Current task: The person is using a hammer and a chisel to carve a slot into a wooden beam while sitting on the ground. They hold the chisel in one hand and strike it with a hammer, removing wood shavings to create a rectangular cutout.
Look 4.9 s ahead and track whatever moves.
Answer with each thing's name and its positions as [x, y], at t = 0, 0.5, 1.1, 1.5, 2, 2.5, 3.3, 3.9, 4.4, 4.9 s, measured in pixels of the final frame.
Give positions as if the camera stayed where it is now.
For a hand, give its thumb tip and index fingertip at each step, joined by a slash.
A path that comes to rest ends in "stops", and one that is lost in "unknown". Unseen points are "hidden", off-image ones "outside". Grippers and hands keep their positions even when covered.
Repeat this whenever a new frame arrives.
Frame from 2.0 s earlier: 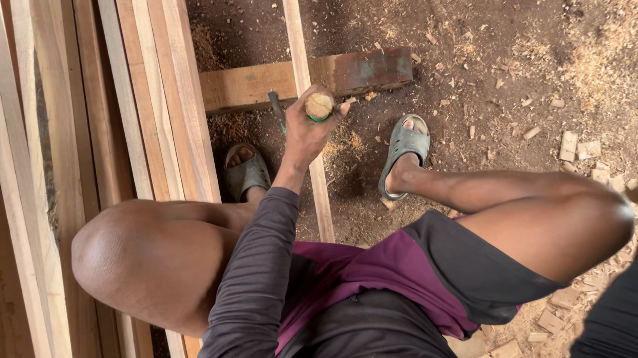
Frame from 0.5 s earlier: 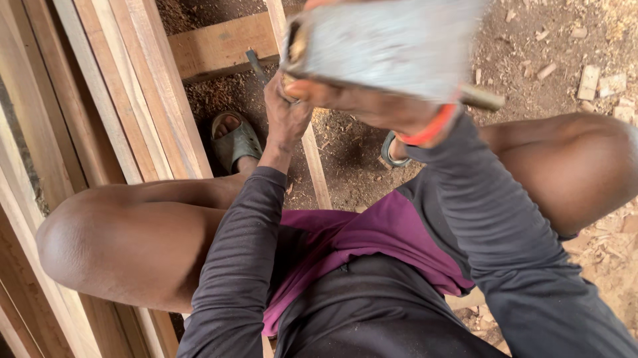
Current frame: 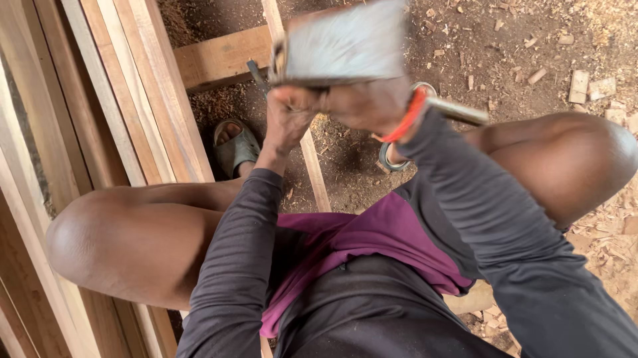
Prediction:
adze-shaped hammer with metal handle: [344, 52] [328, 78] [325, 71] [388, 60] [452, 41] [344, 64] [318, 78] [340, 81] [383, 102] [390, 98]
green-handled chisel: hidden hidden hidden hidden hidden hidden hidden hidden [288, 75] [285, 53]
left hand: [325, 96]/[310, 101] [316, 102]/[293, 83] [310, 102]/[290, 83] [314, 103]/[289, 84] [320, 100]/[310, 87] [303, 96]/[309, 92] [307, 98]/[303, 95] [307, 95]/[298, 87] [314, 65]/[305, 66] [318, 46]/[305, 47]
right hand: [283, 106]/[294, 70] [292, 119]/[296, 73] [291, 116]/[286, 54] [300, 115]/[292, 60] [319, 132]/[303, 20] [302, 117]/[299, 30] [282, 116]/[279, 52] [293, 116]/[295, 59] [344, 87]/[362, 55] [350, 83]/[363, 63]

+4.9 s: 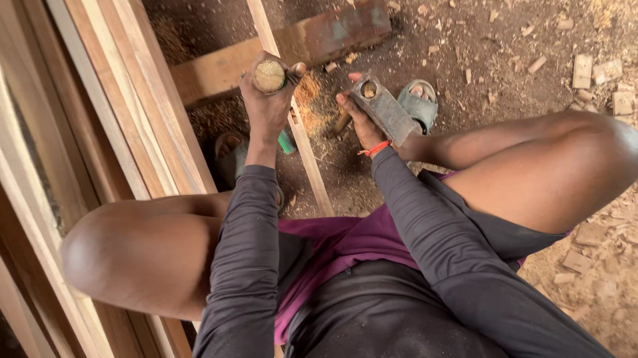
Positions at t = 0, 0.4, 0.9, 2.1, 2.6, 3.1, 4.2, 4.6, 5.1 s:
adze-shaped hammer with metal handle: [382, 109] [379, 109] [378, 105] [372, 110] [341, 95] [297, 74] [315, 103] [325, 135] [326, 137]
green-handled chisel: [271, 80] [280, 69] [251, 77] hidden [276, 72] hidden hidden hidden [299, 135]
left hand: [302, 69]/[290, 72] [292, 64]/[277, 52] [264, 61]/[264, 61] [276, 66]/[276, 72] [290, 62]/[280, 62] [298, 91]/[272, 71] [301, 108]/[290, 96] [310, 133]/[296, 116] [306, 123]/[306, 115]
right hand: [340, 99]/[353, 78] [340, 99]/[351, 77] [337, 99]/[348, 76] [331, 110]/[341, 82] [280, 111]/[290, 78] [259, 114]/[277, 58] [272, 133]/[278, 88] [297, 153]/[295, 118] [300, 160]/[298, 119]

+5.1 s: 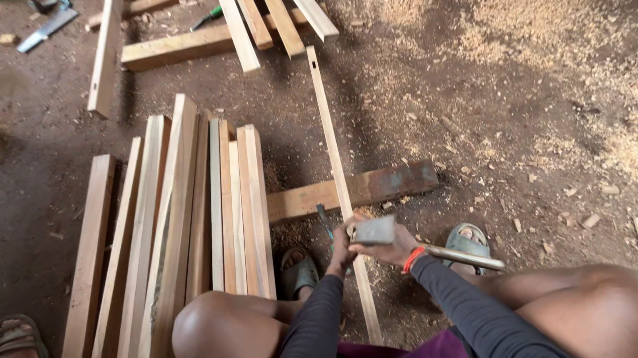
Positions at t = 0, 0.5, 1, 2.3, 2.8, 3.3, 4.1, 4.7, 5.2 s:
adze-shaped hammer with metal handle: [377, 233] [419, 202] [427, 207] [431, 201] [429, 203] [419, 200] [398, 195] [373, 191] [365, 199]
green-handled chisel: [351, 232] [347, 203] [343, 181] hidden [335, 186] [349, 190] hidden hidden hidden
left hand: [358, 223]/[359, 217] [368, 198]/[357, 194] [368, 172]/[358, 169] unknown
right hand: [353, 248]/[355, 215] [386, 197]/[389, 186] [392, 199]/[400, 183] [395, 199]/[396, 197] [392, 197]/[390, 193] [384, 199]/[381, 189] [338, 215]/[345, 181] [339, 208]/[348, 170] [338, 210]/[345, 177]

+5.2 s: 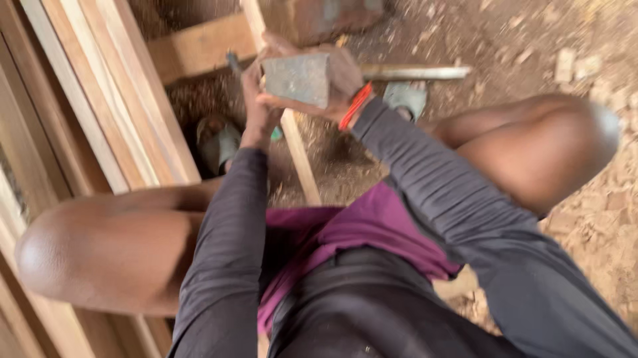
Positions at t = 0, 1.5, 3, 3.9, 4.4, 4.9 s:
adze-shaped hammer with metal handle: [302, 80] [396, 58] [408, 80] [403, 76] [396, 71] [389, 79]
green-handled chisel: hidden [253, 47] [308, 78] stops
green-handled chisel: [274, 131] [274, 131] [246, 101] [248, 60] [262, 66] [272, 73]
left hand: [288, 78]/[282, 62] [274, 34]/[281, 31] [259, 123]/[267, 108] [271, 48]/[260, 48] [289, 57]/[278, 61] [295, 70]/[284, 72]
right hand: [264, 102]/[266, 43] [357, 50]/[371, 17] [370, 65]/[378, 43] [365, 60]/[376, 40] [359, 61]/[368, 38] [354, 72]/[363, 47]

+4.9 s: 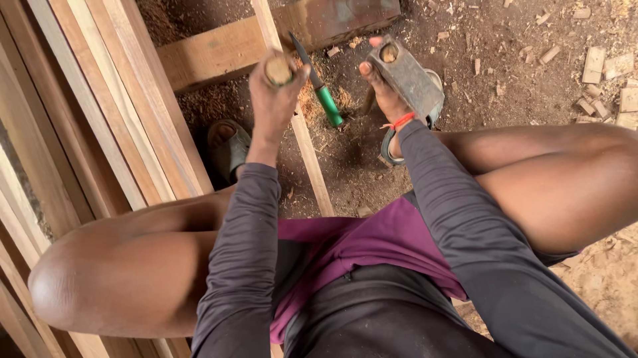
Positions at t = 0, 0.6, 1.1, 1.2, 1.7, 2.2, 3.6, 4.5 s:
adze-shaped hammer with metal handle: [404, 80] [395, 76] [414, 111] [415, 106] [398, 106] [392, 88] [389, 87] [386, 87]
green-handled chisel: [279, 73] [280, 86] [313, 112] [311, 118] [303, 105] [284, 92] [293, 63] [294, 64]
left hand: [304, 71]/[293, 74] [302, 83]/[294, 85] [333, 113]/[324, 111] [335, 119]/[326, 116] [327, 102]/[318, 102] [303, 92]/[296, 88] [323, 67]/[308, 63] [325, 67]/[304, 64]
right hand: [366, 73]/[376, 44] [355, 69]/[364, 41] [371, 103]/[380, 80] [371, 100]/[381, 75] [356, 103]/[367, 72] [349, 86]/[358, 54] [346, 88]/[357, 54] [343, 88]/[355, 54]

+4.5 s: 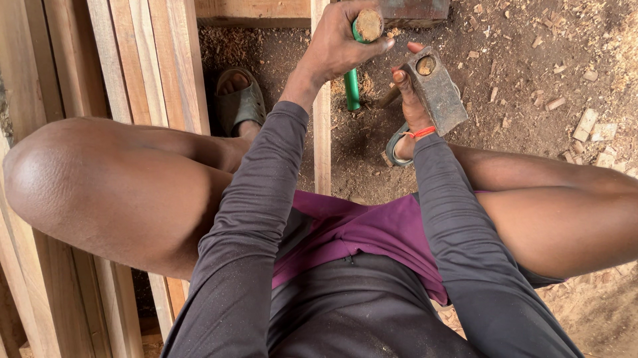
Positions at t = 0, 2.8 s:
adze-shaped hammer with metal handle: [435, 89] [452, 59]
left hand: [393, 45]/[372, 34] [347, 47]/[345, 41]
right hand: [396, 76]/[412, 47] [338, 57]/[347, 49]

